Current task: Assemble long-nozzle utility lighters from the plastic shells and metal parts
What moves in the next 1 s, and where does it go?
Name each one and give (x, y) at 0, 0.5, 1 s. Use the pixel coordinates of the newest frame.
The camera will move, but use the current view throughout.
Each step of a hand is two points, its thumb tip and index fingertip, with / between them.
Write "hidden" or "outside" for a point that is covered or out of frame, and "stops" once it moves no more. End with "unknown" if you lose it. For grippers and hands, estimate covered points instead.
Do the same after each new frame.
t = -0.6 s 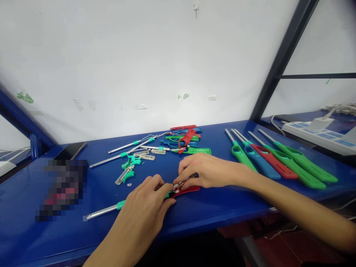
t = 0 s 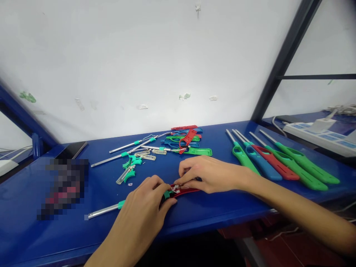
right hand: (183, 188)/(176, 190) (182, 188)/(175, 190) (181, 186)/(177, 182)

